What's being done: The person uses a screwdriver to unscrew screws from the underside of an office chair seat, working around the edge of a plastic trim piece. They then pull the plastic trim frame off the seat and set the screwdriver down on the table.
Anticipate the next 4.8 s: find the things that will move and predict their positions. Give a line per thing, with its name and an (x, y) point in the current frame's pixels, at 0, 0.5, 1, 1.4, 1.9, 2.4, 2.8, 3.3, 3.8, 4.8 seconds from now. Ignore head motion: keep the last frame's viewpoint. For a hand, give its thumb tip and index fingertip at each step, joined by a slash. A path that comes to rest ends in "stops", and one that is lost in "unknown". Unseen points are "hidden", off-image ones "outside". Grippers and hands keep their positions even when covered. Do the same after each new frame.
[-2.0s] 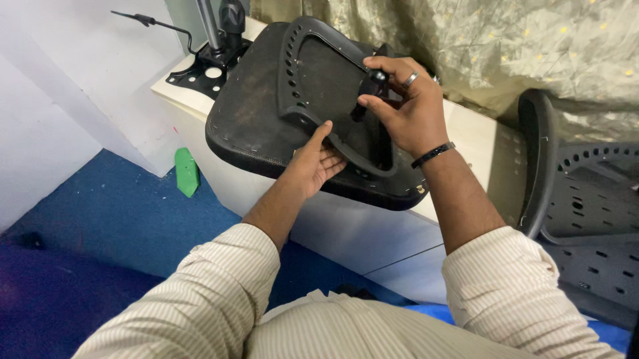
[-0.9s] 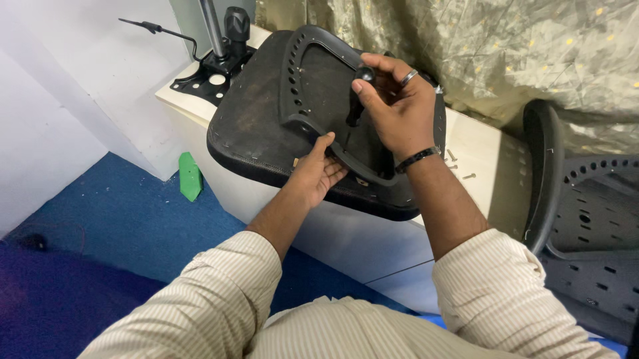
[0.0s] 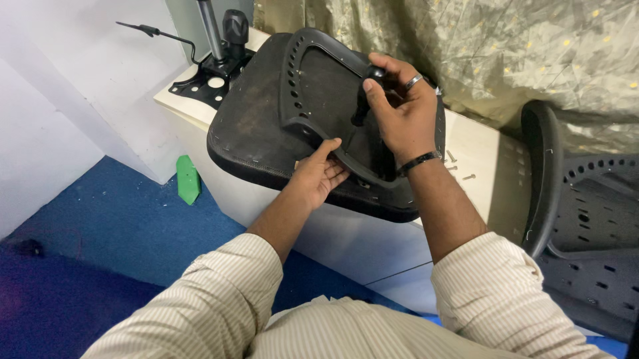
black-handled screwdriver: (363, 104) (370, 102) (374, 103) (375, 101) (374, 102) (380, 105) (385, 102) (377, 99) (383, 99) (359, 148)
right hand: (365, 82)/(373, 59) (387, 77)/(382, 65) (384, 71)/(387, 64) (388, 75)/(394, 64) (400, 73)/(385, 59) (394, 74)/(399, 64) (411, 75)/(408, 59) (391, 72)/(397, 57) (402, 68)/(401, 47) (349, 153)/(357, 151)

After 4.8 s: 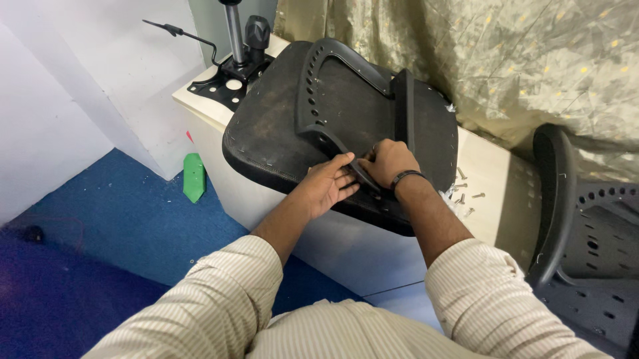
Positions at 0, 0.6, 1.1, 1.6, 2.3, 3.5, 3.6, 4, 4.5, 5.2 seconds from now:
black-handled screwdriver: (371, 158) (373, 158) (377, 154) (405, 192) hidden (389, 114) (387, 114) (379, 109) stops
black plastic armrest frame with holes: (318, 129) (321, 130) (320, 130) (322, 130) (332, 155) (338, 167) (337, 168) (338, 166) (338, 169) (344, 168)
left hand: (351, 155)/(357, 162) (353, 157)/(354, 164) (352, 157)/(357, 165) (352, 158)/(356, 165) (332, 167)/(332, 170) (325, 152)/(331, 150) (325, 151)/(331, 151) (324, 152)/(330, 152) (327, 149)/(328, 133) (386, 133)/(381, 105)
right hand: (362, 162)/(370, 161) (366, 164)/(363, 161) (368, 153)/(373, 155) (364, 143)/(376, 147) (366, 195)/(351, 160) (386, 99)/(404, 72) (384, 98)/(404, 72) (376, 100)/(398, 67) (376, 100)/(396, 68) (382, 101)/(385, 69)

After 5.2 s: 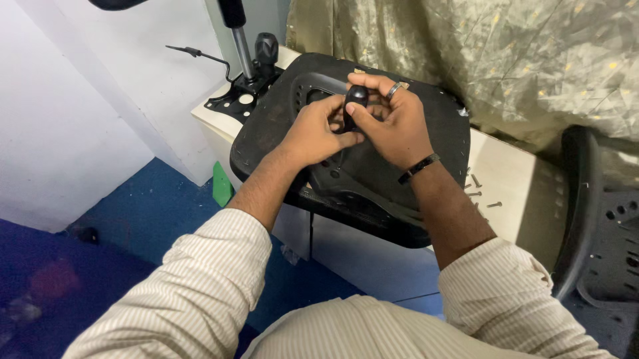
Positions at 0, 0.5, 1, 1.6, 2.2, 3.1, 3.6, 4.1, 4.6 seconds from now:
left hand: (362, 139)/(355, 112) (363, 138)/(359, 116) (358, 136)/(350, 122) (366, 138)/(343, 127) (312, 161)/(302, 161) (324, 156)/(318, 161) stops
right hand: (351, 108)/(351, 77) (360, 103)/(361, 71) (351, 108)/(342, 80) (370, 93)/(352, 82) (351, 93)/(356, 67) (369, 81)/(369, 69) (371, 83)/(361, 66) (369, 84)/(354, 64) (360, 73)/(347, 62)

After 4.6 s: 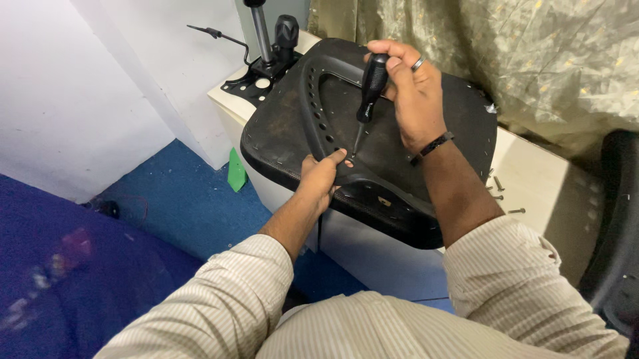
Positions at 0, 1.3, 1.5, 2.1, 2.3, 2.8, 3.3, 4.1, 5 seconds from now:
black-handled screwdriver: (369, 97) (380, 93) (387, 98) (369, 144) (365, 154) (364, 150) (363, 146) stops
right hand: (389, 63)/(375, 50) (399, 54)/(391, 38) (399, 64)/(397, 46) (357, 155)/(363, 154) (347, 167)/(359, 164) (353, 160)/(361, 158) (352, 162)/(359, 157) (356, 158)/(359, 160) (353, 157)/(356, 158)

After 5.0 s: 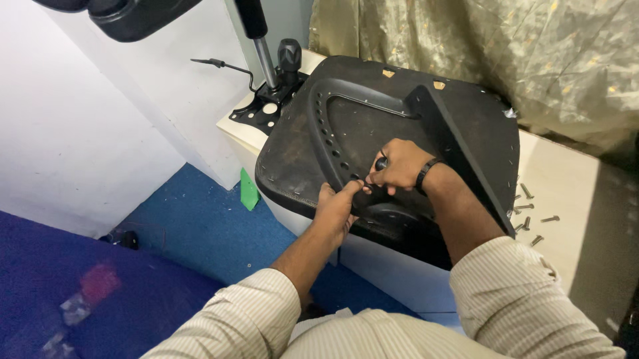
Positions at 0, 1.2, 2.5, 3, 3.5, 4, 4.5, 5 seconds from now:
black-handled screwdriver: (382, 164) (356, 162) (447, 99) (405, 114) (396, 110) (391, 112) (384, 111) (384, 113)
black plastic armrest frame with holes: (362, 195) (351, 193) (435, 194) stops
left hand: (360, 182)/(346, 180) (304, 170)/(349, 179) (352, 168)/(358, 178) (348, 173)/(348, 185) (353, 175)/(350, 188) (352, 179)/(357, 182) stops
right hand: (372, 179)/(374, 180) (328, 183)/(354, 169) (444, 76)/(461, 38) (399, 90)/(428, 57) (389, 88)/(412, 56) (383, 93)/(399, 57) (377, 96)/(383, 54) (382, 90)/(395, 50)

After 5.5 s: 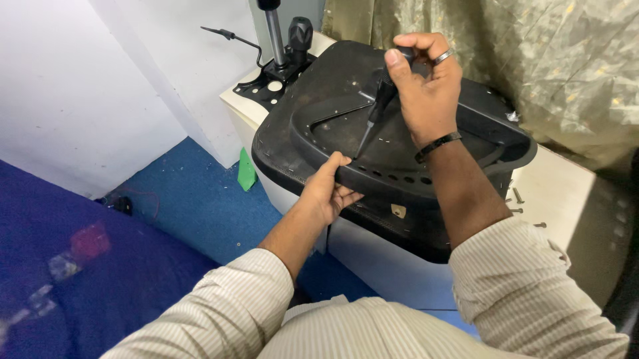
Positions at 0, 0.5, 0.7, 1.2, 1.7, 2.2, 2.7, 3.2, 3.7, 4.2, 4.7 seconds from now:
black-handled screwdriver: (383, 97) (383, 99) (379, 98) (370, 100) (377, 98) (381, 101) (386, 90) (379, 91) (380, 94) stops
right hand: (390, 58)/(399, 46) (407, 52)/(390, 44) (380, 53)/(382, 41) (371, 61)/(371, 47) (377, 64)/(383, 44) (383, 59)/(390, 40) (393, 43)/(397, 31) (384, 54)/(394, 31) (395, 48)/(397, 34) (403, 50)/(399, 37) (404, 56)/(399, 41)

